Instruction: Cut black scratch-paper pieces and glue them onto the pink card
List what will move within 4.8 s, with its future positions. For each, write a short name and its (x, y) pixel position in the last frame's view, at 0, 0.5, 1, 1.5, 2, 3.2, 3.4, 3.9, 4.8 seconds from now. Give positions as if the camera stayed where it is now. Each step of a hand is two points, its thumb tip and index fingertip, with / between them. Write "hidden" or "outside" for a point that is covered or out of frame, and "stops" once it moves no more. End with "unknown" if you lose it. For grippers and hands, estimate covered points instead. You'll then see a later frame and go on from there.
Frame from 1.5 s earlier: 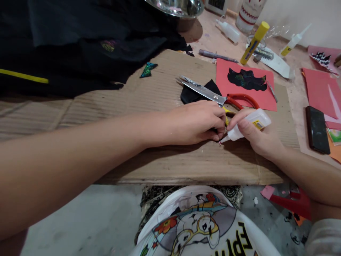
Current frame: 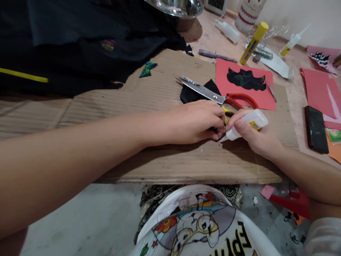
right hand: (232, 123)/(229, 129) (231, 123)/(229, 131) (231, 122)/(228, 130) (229, 126)/(227, 134) (230, 126)/(228, 134) (233, 118)/(231, 130) (234, 118)/(230, 130) (232, 119)/(230, 130) (227, 130)/(228, 136)

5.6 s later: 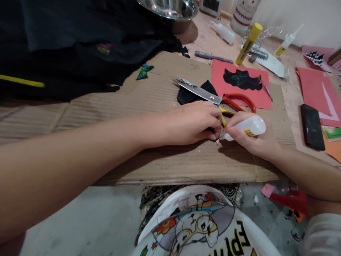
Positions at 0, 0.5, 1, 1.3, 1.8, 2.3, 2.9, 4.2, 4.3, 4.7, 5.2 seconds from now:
clear glue bottle with yellow label: (247, 127) (324, 61) (292, 72) (289, 74) (220, 25) (221, 34) stops
small black and pink paper piece: (217, 141) (219, 130) (222, 116) (223, 120) (221, 119) (219, 111) (241, 106) (240, 91) (239, 91) (237, 97) (243, 89)
left hand: (215, 134)/(217, 139) (220, 122)/(218, 128) (228, 109)/(218, 116) (227, 110)/(220, 118) (221, 112)/(218, 120) (219, 101)/(219, 109) (236, 77)/(238, 78) (241, 96)/(240, 97) (241, 96)/(237, 99) (241, 93)/(236, 102) (247, 91)/(237, 99)
right hand: (221, 132)/(225, 137) (326, 58)/(307, 50) (284, 74)/(292, 69) (284, 74)/(295, 70) (218, 33)/(219, 20) (232, 38)/(233, 29) (239, 111)/(239, 108) (240, 94)/(238, 96) (238, 95)/(237, 97) (235, 97)/(232, 101) (240, 94)/(238, 97)

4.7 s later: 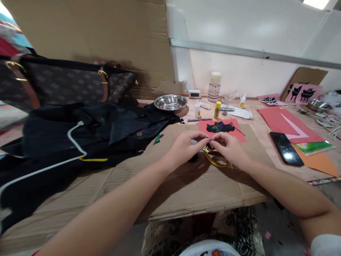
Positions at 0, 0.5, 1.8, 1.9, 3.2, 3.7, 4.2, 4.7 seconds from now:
scissors with red and yellow handles: (207, 150) (207, 150) (204, 147) (203, 145) (208, 140) (209, 141) stops
small black and pink paper piece: (209, 142) (211, 137) (201, 128) (197, 122) (187, 116) stops
left hand: (209, 140)/(210, 144) (211, 138)/(210, 143) (205, 129)/(201, 129) (201, 125)/(198, 126) (192, 117)/(189, 122) stops
right hand: (207, 142)/(210, 143) (208, 140)/(211, 141) (210, 153)/(206, 147) (210, 153)/(205, 149) (212, 159)/(205, 148) (210, 158)/(206, 148) (209, 157)/(207, 150) (208, 158)/(208, 151)

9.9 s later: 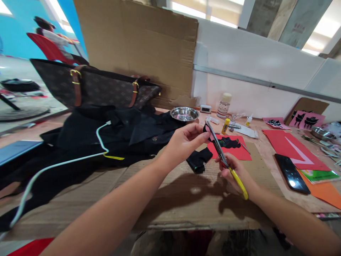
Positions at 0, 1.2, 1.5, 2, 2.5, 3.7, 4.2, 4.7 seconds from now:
small black and pink paper piece: (208, 132) (210, 138) (210, 138) (211, 139) (210, 139) (211, 144) stops
left hand: (215, 134)/(209, 136) (213, 137)/(207, 141) (214, 136)/(207, 141) (216, 138)/(207, 142) (215, 137)/(208, 142) (216, 142)/(207, 146) (214, 142)/(206, 146) (214, 142)/(208, 143)

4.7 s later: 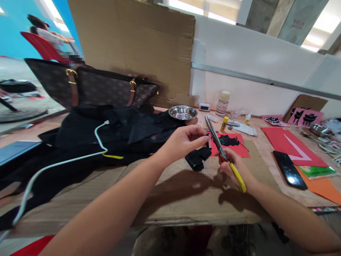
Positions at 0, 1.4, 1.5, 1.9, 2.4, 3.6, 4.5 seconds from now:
scissors with red and yellow handles: (221, 149) (224, 149) (228, 146) (230, 146) (221, 149) stops
small black and pink paper piece: (209, 141) (218, 150) (218, 151) (219, 149) (206, 130) stops
left hand: (212, 140)/(207, 141) (220, 156)/(220, 147) (221, 157)/(220, 145) (222, 155)/(217, 156) (213, 134)/(206, 137) stops
right hand: (215, 164)/(216, 157) (214, 159)/(218, 151) (216, 157)/(220, 149) (217, 156)/(221, 148) (218, 164)/(216, 157) (217, 164)/(215, 158) (214, 164)/(215, 158)

